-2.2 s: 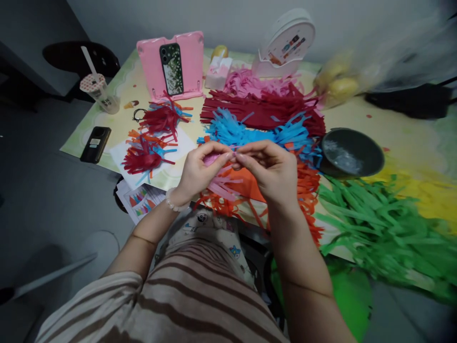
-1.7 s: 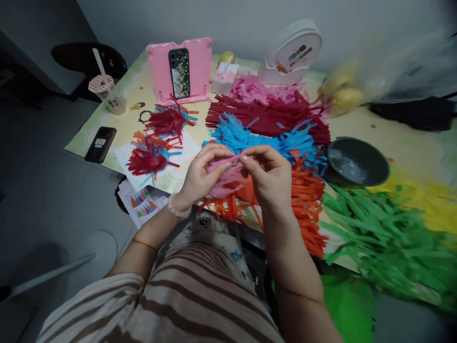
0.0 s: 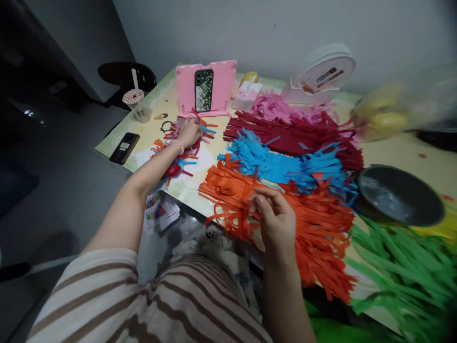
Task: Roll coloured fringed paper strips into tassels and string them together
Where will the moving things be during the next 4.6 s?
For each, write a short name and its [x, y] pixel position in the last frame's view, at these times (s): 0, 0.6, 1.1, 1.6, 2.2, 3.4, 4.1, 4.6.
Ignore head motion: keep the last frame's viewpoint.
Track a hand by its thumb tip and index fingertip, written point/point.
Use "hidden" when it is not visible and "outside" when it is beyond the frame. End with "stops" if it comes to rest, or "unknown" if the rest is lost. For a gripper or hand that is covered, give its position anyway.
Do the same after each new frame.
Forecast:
black smartphone: [125, 148] [124, 150] [99, 146] [119, 146] [123, 145] [121, 140] stops
left hand: [200, 134]/[201, 135] [139, 152]/[127, 150] [103, 139]/[117, 144] [111, 147]/[130, 145] [127, 152]/[121, 145] [279, 135]/[280, 134] [286, 112]/[284, 111] [291, 110]/[286, 110]
right hand: [254, 195]/[253, 192] [269, 215]/[273, 211] [261, 221]/[263, 217] [243, 215]/[243, 212] [196, 179]/[193, 169] [288, 122]/[282, 117] [297, 116]/[301, 114] [304, 114]/[306, 114]

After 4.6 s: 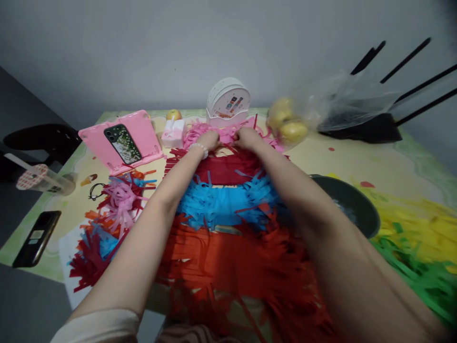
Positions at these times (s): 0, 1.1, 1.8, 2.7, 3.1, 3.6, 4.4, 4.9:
pink fringed paper strip: hidden [189, 102] [218, 226] outside [266, 332] [269, 330] [283, 335] outside
left hand: [221, 144]/[217, 144] [149, 76]/[153, 74] [174, 220]/[187, 209] outside/[202, 322] [221, 297]/[197, 300] [225, 307]/[212, 294] [237, 321]/[218, 313] outside/[224, 338]
right hand: [233, 144]/[235, 143] [218, 151]/[220, 147] [249, 239]/[224, 223] unknown

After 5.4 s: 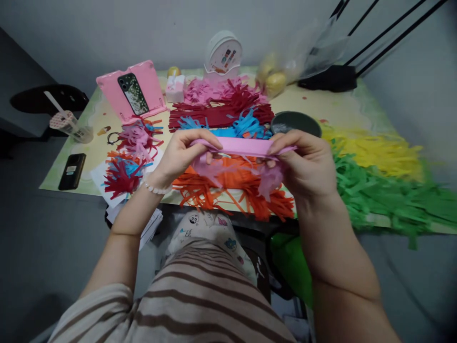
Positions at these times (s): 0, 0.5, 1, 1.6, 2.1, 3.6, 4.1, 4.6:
pink fringed paper strip: [243, 147] [236, 147] [236, 153] [234, 153] [235, 159] [231, 163] [222, 159] [227, 157]
left hand: [216, 143]/[218, 151] [226, 148]/[216, 137] [222, 148]/[219, 149] [224, 151]/[216, 158] [232, 158]/[220, 161] [236, 167]/[231, 167] [215, 162]/[219, 163] [221, 151]/[226, 150]
right hand: [272, 150]/[269, 153] [250, 154]/[254, 140] [253, 154]/[255, 151] [250, 158]/[247, 162] [249, 162]/[245, 158] [246, 169]/[235, 171] [226, 165]/[221, 164] [223, 153]/[221, 151]

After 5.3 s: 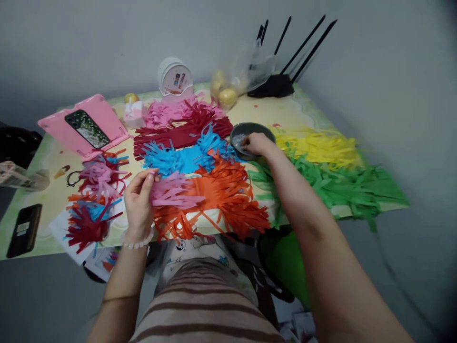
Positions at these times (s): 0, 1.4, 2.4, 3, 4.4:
pink fringed paper strip: [170, 191] [149, 207] [147, 218] [152, 216] [147, 220]
left hand: [155, 174]/[157, 172] [157, 184]/[157, 183] [174, 188]/[177, 190] [176, 192]/[177, 194] [178, 196]/[179, 190]
right hand: [247, 147]/[243, 147] [239, 145]/[242, 144] [175, 189]/[181, 186] [175, 190]/[181, 190] [171, 191]/[181, 192]

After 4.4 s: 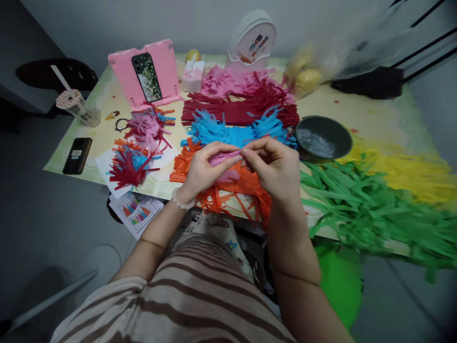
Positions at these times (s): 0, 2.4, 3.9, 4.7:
pink fringed paper strip: [227, 163] [121, 170] stops
left hand: [243, 158]/[238, 154] [340, 188]/[330, 186] [272, 181]/[265, 182] [408, 146]/[399, 147]

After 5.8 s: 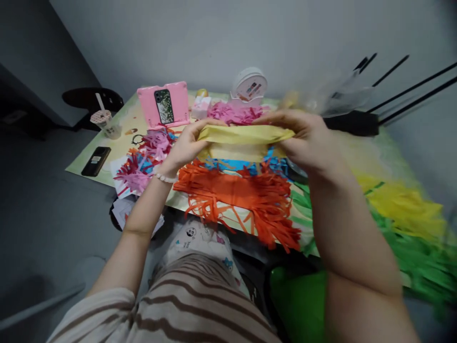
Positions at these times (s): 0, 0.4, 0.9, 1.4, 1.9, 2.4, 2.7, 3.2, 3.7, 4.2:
yellow fringed paper strip: [244, 136] [218, 154] [223, 159] [230, 163] [237, 162] [233, 158] [234, 158] [233, 159] [233, 159] [232, 165]
left hand: [214, 144]/[224, 132] [211, 149]/[206, 154] [217, 156]/[204, 160] [223, 160]/[204, 163] [220, 157]/[220, 159] [222, 159]/[212, 164] [225, 161]/[216, 153] [225, 158]/[217, 157] [222, 155]/[217, 162] [224, 164]/[217, 165]
right hand: [276, 145]/[253, 133] [254, 156]/[225, 151] [224, 163]/[240, 166] [233, 167]/[249, 169] [253, 165]/[250, 162] [258, 169]/[249, 171] [241, 162]/[253, 159] [240, 165]/[248, 162] [247, 162]/[247, 163] [239, 167]/[245, 167]

